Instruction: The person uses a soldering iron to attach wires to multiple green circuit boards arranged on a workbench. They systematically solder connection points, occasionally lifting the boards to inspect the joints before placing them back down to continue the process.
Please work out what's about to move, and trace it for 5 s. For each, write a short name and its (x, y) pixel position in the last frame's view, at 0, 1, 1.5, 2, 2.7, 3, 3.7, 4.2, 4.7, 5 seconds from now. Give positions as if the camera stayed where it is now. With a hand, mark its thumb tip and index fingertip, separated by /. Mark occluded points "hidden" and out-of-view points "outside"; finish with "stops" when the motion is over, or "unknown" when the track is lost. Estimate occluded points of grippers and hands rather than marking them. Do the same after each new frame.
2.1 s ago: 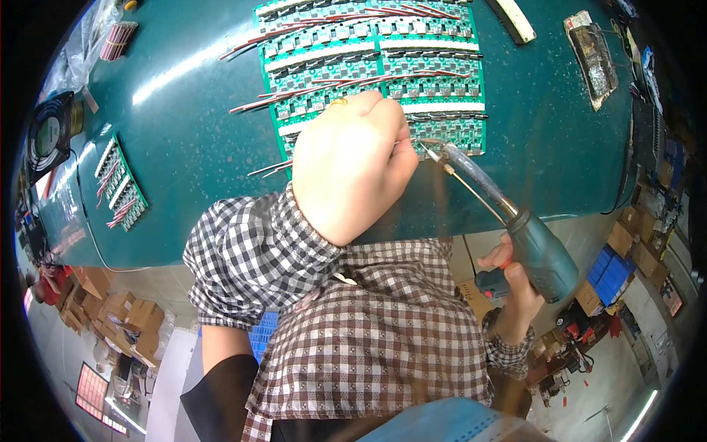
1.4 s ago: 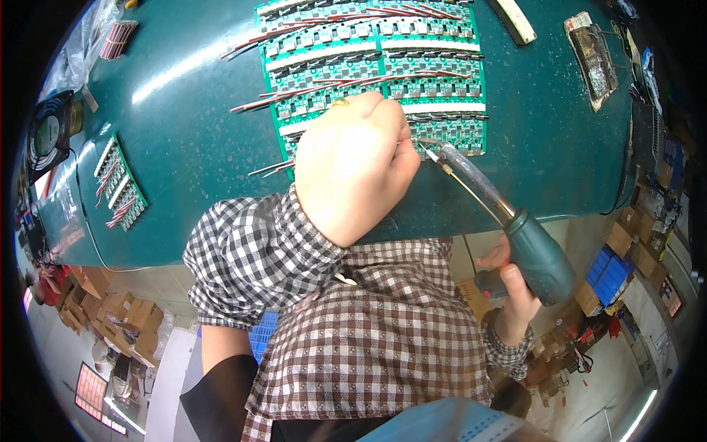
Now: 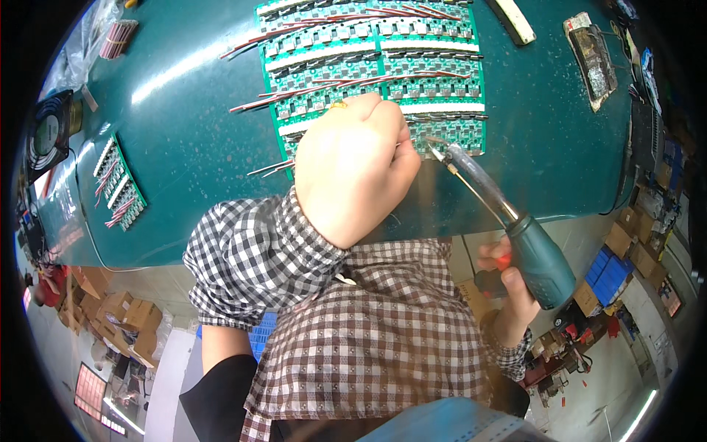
left hand: (394, 139)/(391, 138) (394, 144)/(389, 141) (398, 141)/(400, 137) (403, 139)/(406, 136) (403, 144)/(399, 137) stops
right hand: (505, 271)/(503, 239) (501, 272)/(499, 243) (513, 269)/(511, 233) (510, 270)/(508, 235) (500, 274)/(501, 235) (497, 272)/(500, 233) (497, 271)/(492, 252) (481, 274)/(506, 234) (476, 277)/(495, 253) (485, 275)/(509, 239)

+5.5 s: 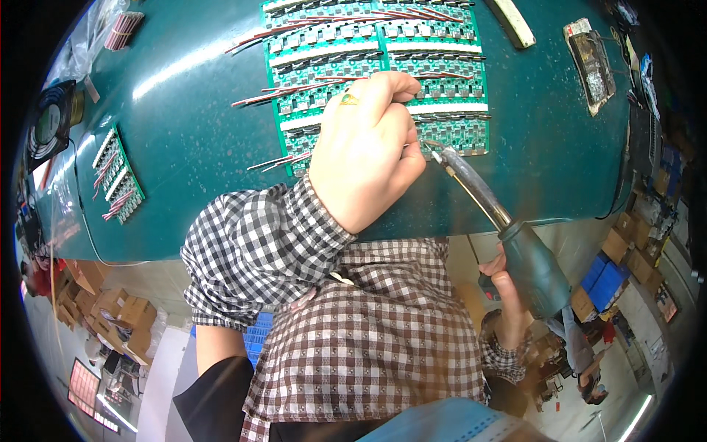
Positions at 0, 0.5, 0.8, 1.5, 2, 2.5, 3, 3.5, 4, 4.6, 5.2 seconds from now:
teal soldering gun: (519, 241) (517, 240) (519, 242) (569, 212) (586, 172) (579, 171) (584, 181) (590, 183) stops
green circuit board panel: (435, 73) (435, 73) (435, 73) (435, 73) (435, 73) (435, 73) (429, 65) outside hidden hidden hidden
pair of red and white wires: hidden hidden hidden (403, 145) hidden hidden hidden (537, 159) (584, 189) (585, 188) (589, 196)
right hand: (481, 278)/(512, 238) (479, 277)/(513, 239) (480, 279)/(513, 240) (568, 241)/(543, 212) (595, 203)/(571, 181) (580, 182)/(557, 163) (588, 195)/(568, 170) (593, 199)/(576, 175) stops

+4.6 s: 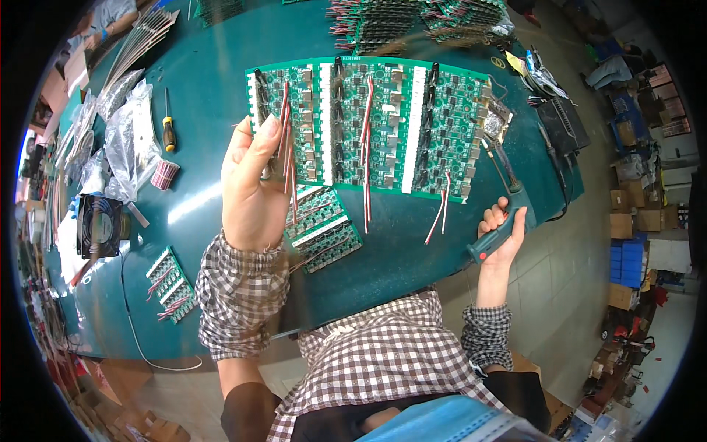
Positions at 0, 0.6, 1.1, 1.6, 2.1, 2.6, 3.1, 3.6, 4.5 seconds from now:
teal soldering gun: (517, 197) (518, 197) (519, 197) (518, 197) (518, 197) (518, 198) (520, 197) (506, 185) (460, 199)
green circuit board panel: (370, 124) (368, 123) (369, 123) (367, 123) (367, 125) (369, 125) (374, 127) (376, 183) (366, 190)
pair of red and white wires: (443, 210) (443, 212) (441, 210) (439, 208) (439, 208) (438, 207) (439, 207) (373, 243) (355, 246)
left hand: (270, 124)/(270, 112) (269, 120)/(273, 109) (271, 119)/(276, 109) (273, 120)/(277, 109) (274, 122)/(274, 113) (274, 121)/(277, 112) (282, 120)/(285, 110) (361, 143)/(350, 132) (330, 148)/(323, 129)
right hand: (526, 208)/(503, 201) (528, 209)/(505, 203) (528, 210)/(505, 203) (528, 210)/(506, 204) (528, 211)/(505, 203) (528, 210)/(505, 204) (529, 211)/(505, 203) (520, 199)/(493, 193) (473, 218)/(445, 213)

